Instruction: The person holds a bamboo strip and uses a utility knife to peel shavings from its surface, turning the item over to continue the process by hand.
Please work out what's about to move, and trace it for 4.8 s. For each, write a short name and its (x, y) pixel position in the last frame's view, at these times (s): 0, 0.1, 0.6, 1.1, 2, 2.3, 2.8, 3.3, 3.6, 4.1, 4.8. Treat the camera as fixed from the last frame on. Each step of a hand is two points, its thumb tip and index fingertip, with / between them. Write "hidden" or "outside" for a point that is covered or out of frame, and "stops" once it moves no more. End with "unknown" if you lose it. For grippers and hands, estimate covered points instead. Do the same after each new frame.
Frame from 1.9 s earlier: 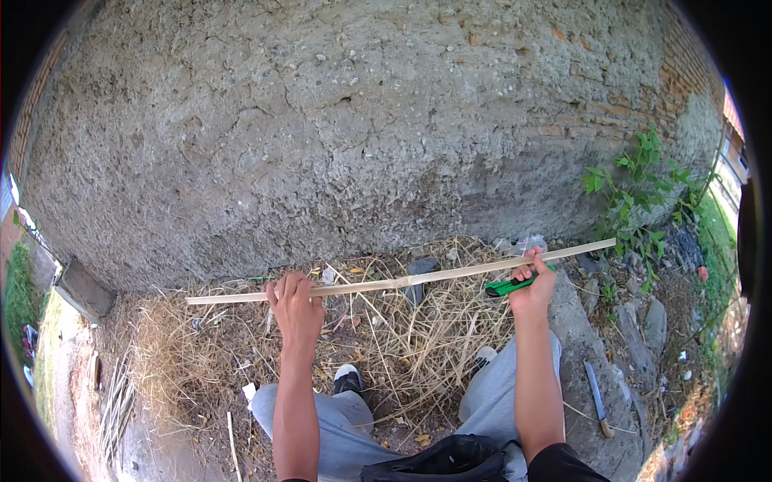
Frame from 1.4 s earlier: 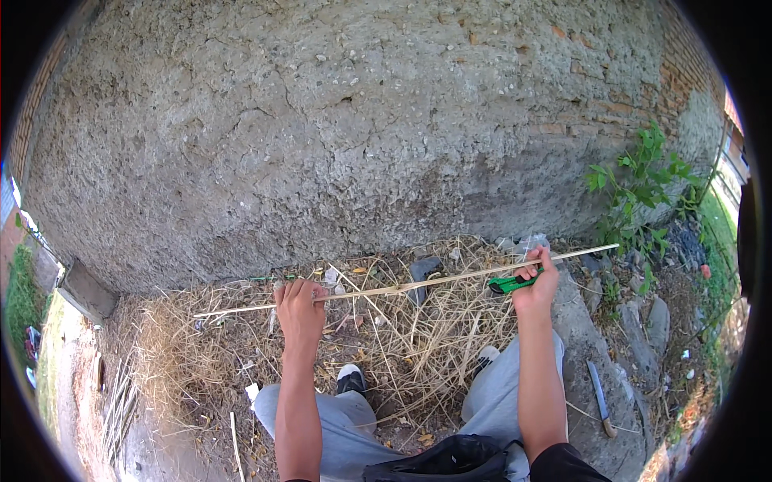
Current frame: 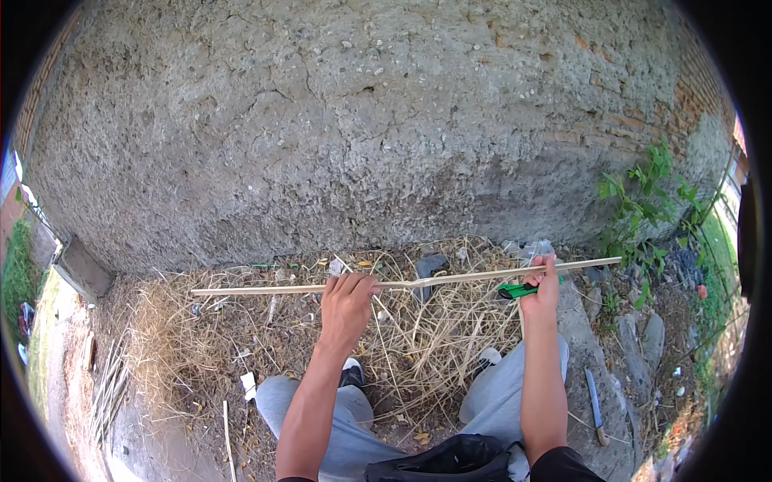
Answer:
long bamboo strip: (416, 283) (417, 284) (418, 288) (416, 291) (418, 319) (420, 343) (413, 314) (411, 317) (410, 320) (405, 332) (398, 369)
green utility knife: (526, 288) (526, 287) (531, 290) (529, 286) (510, 273) (499, 272) (447, 326) (440, 327) (439, 324) (442, 312) (462, 298)
left hand: (373, 290)/(374, 282) (375, 290)/(376, 282) (384, 298)/(379, 288) (380, 301)/(379, 296) (392, 355)/(370, 348) (397, 362)/(391, 388) (395, 344)/(398, 364) (398, 355)/(398, 371) (398, 360)/(396, 374) (391, 376)/(387, 389) (346, 458)/(340, 465)
right hand: (554, 254)/(544, 257) (555, 254)/(545, 256) (557, 252)/(549, 257) (559, 252)/(549, 255) (536, 237)/(519, 236) (507, 236)/(492, 236) (429, 318)/(436, 320) (423, 325)/(429, 327) (423, 320)/(428, 318) (436, 306)/(437, 307) (449, 294)/(449, 294)

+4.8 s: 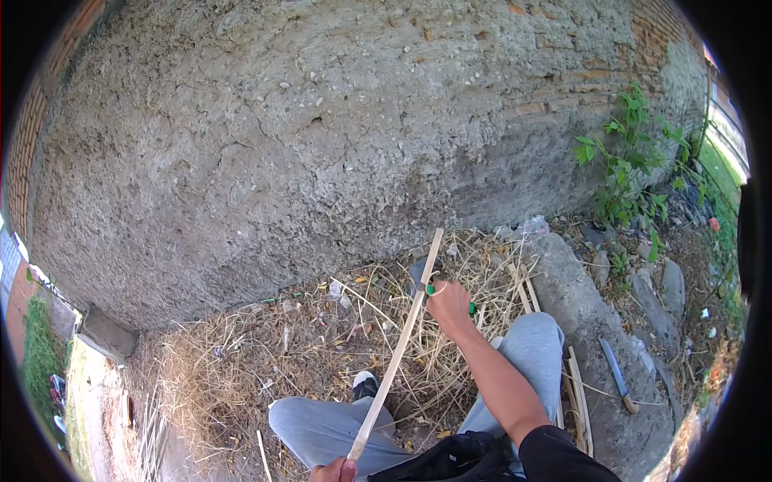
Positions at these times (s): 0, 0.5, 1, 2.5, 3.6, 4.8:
long bamboo strip: (388, 376) (382, 393) (379, 407) (388, 341) (402, 373) (387, 417)
green utility knife: (448, 298) (448, 302) (454, 306) (422, 335) (453, 302) (458, 316)
left hand: (350, 463)/(349, 470) outside outside (377, 392)/(378, 414) (373, 461)/(368, 453) outside
right hand: (433, 296)/(435, 296) (438, 296)/(438, 294) (445, 302)/(447, 300) (406, 340)/(406, 336) (438, 301)/(440, 302) (447, 310)/(447, 310)

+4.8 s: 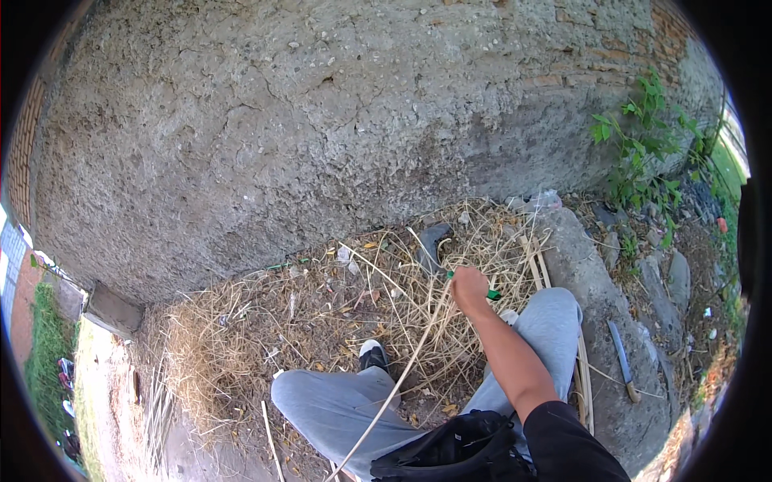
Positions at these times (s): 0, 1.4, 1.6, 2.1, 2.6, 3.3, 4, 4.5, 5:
long bamboo strip: (396, 388) (390, 321) (388, 315) (409, 328) (398, 340) (398, 367) (376, 355) (392, 359) (398, 371)
green utility knife: (470, 284) (424, 327) (422, 322) (454, 274) (445, 279) (462, 273) (449, 292) (454, 294) (463, 282)
left hand: outside (382, 348)/(389, 364) (379, 349)/(387, 364) (390, 385)/(395, 404) (369, 441)/(367, 434) (344, 477)/outside (327, 469)/outside (357, 474)/(349, 474) outside
right hand: (459, 277)/(459, 278) (407, 332)/(411, 333) (405, 323)/(409, 323) (442, 277)/(442, 276) (433, 279)/(436, 278) (453, 267)/(454, 269) (437, 290)/(439, 288) (439, 294)/(440, 293) (447, 280)/(447, 280)

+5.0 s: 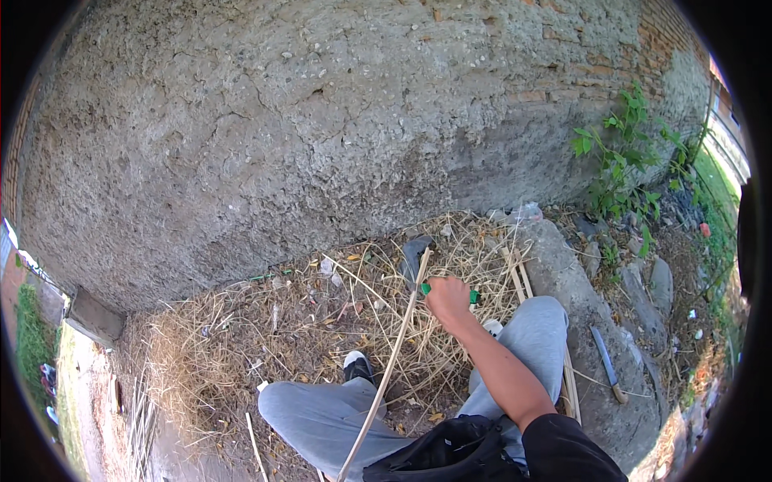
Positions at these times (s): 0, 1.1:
long bamboo strip: (385, 381) (363, 365)
green utility knife: (446, 293) (433, 317)
left hand: outside (350, 456)/(340, 458)
right hand: (431, 291)/(431, 292) (418, 312)/(419, 312)

